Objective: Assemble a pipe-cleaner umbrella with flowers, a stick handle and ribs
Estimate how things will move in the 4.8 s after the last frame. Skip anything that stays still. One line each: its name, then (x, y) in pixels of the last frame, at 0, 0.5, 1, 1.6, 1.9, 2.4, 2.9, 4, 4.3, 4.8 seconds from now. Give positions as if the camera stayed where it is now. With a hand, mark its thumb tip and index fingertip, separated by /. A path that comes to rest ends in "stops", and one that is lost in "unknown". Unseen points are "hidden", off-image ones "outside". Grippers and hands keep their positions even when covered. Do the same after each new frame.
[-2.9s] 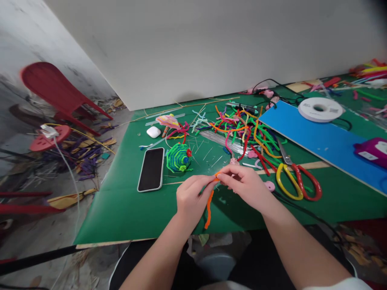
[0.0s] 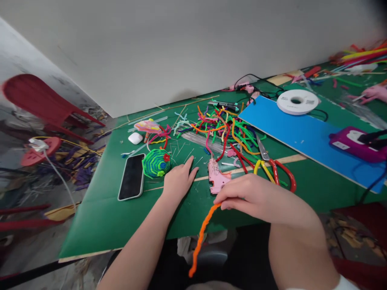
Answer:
orange pipe cleaner: (201, 236) (209, 238) (207, 236) (208, 237) (212, 234) (209, 229) (207, 227) (220, 226) stops
left hand: (196, 169)/(192, 158) (195, 168)/(192, 158) (195, 167)/(192, 158) (196, 168)/(194, 159) (195, 168)/(193, 159) (193, 166)/(191, 158) (193, 164)/(192, 159) (194, 164)/(194, 159) (194, 165)/(194, 160) (192, 162)/(192, 159)
right hand: (222, 205)/(214, 207) (230, 207)/(221, 209) (229, 207)/(220, 208) (229, 206)/(221, 206) (231, 205)/(222, 205) (229, 201)/(219, 201) (228, 201)/(218, 200) (245, 199)/(232, 199) (245, 198)/(232, 197) (247, 198)/(235, 197)

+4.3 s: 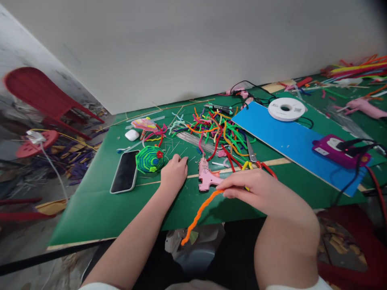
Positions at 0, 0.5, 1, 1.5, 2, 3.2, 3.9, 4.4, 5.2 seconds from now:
orange pipe cleaner: (199, 213) (200, 214) (199, 214) (200, 214) (201, 214) (200, 214) (201, 215) (196, 215) (168, 174)
left hand: (186, 163)/(187, 159) (184, 160)/(185, 157) (181, 159)/(185, 158) (180, 159)/(185, 157) (177, 160)/(183, 152) (178, 160)/(184, 153) (185, 158)/(187, 155) (186, 155)/(186, 155) (167, 172)/(166, 167)
right hand: (224, 192)/(214, 192) (226, 192)/(216, 191) (226, 191)/(215, 190) (225, 191)/(215, 190) (227, 193)/(216, 192) (225, 193)/(215, 192) (226, 193)/(215, 192) (217, 193)/(209, 193) (172, 176)/(168, 167)

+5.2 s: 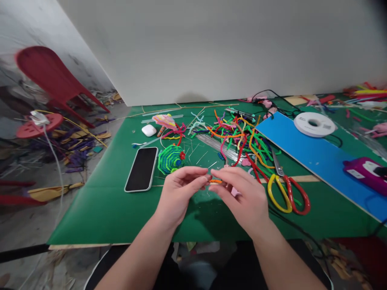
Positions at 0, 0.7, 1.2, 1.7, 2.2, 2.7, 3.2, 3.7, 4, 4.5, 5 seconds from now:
left hand: (208, 179)/(205, 172) (208, 182)/(205, 177) (209, 182)/(204, 177) (201, 177)/(201, 171) (198, 181)/(196, 177) (202, 183)/(198, 177) (204, 183)/(199, 177) (204, 183)/(202, 180) (202, 184)/(204, 174) (161, 169)/(161, 156) (161, 169)/(161, 155)
right hand: (214, 185)/(212, 174) (215, 183)/(208, 180) (214, 183)/(208, 182) (235, 163)/(234, 174) (225, 166)/(223, 168) (223, 176)/(219, 171) (212, 188)/(205, 182) (212, 184)/(206, 182) (215, 181)/(210, 179) (219, 179)/(219, 180) (219, 178)/(220, 176)

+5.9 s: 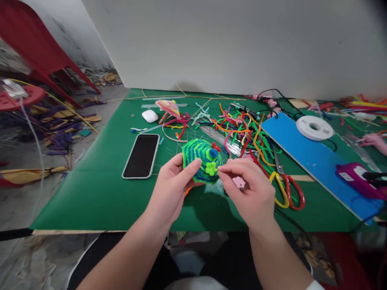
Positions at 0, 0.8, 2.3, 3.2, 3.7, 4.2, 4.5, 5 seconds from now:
left hand: (201, 160)/(203, 154) (203, 162)/(204, 156) (202, 163)/(202, 155) (205, 165)/(202, 156) (208, 168)/(204, 159) (206, 165)/(202, 156) (208, 167)/(204, 159) (208, 168)/(204, 159)
right hand: (223, 174)/(219, 173) (229, 183)/(216, 176) (225, 184)/(212, 172) (218, 175)/(213, 171) stops

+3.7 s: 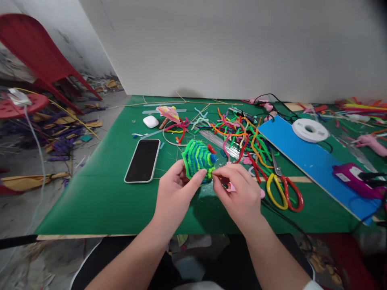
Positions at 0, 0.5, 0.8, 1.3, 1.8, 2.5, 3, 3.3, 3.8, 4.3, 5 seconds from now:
green and blue pipe-cleaner umbrella with flowers: (199, 160) (199, 160) (199, 160) (199, 160) (197, 159) (202, 168) (213, 167) (212, 169) (207, 164) (183, 148) (178, 142)
left hand: (206, 171)/(202, 163) (204, 169)/(201, 160) (206, 171)/(202, 162) (206, 171)/(202, 162) (200, 166)/(199, 158) (184, 156)/(195, 156) (195, 168)/(199, 150) (195, 168)/(199, 149) (189, 163)/(194, 146) (168, 142)/(166, 130) (160, 142)/(164, 136)
right hand: (217, 177)/(212, 175) (219, 177)/(214, 175) (217, 177)/(214, 177) (218, 176)/(214, 176) (221, 177)/(216, 174) (220, 167)/(223, 150) (230, 171)/(238, 150) (228, 172)/(237, 151) (226, 166)/(232, 149) (228, 160)/(229, 148) (192, 165)/(190, 158)

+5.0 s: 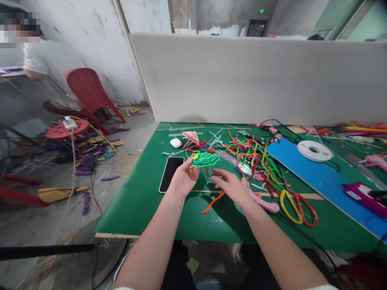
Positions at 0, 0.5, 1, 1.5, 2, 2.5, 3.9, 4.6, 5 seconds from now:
green and blue pipe-cleaner umbrella with flowers: (205, 159) (214, 150) (213, 144) (213, 146) (205, 138) (188, 145) (194, 151) (198, 157) (198, 156)
left hand: (192, 159)/(194, 154) (179, 157)/(182, 151) (159, 157)/(166, 146) (151, 161)/(158, 152) (191, 161)/(193, 159) (189, 155)/(192, 156) (198, 161)/(196, 157) (202, 167)/(198, 164) (201, 166)/(199, 164)
right hand: (217, 178)/(213, 172) (210, 156)/(210, 157) (207, 150)/(209, 148) (207, 150)/(208, 148) (199, 150)/(202, 149) (188, 159)/(190, 159) (251, 162)/(246, 167) (251, 199)/(244, 193) (265, 206)/(257, 200)

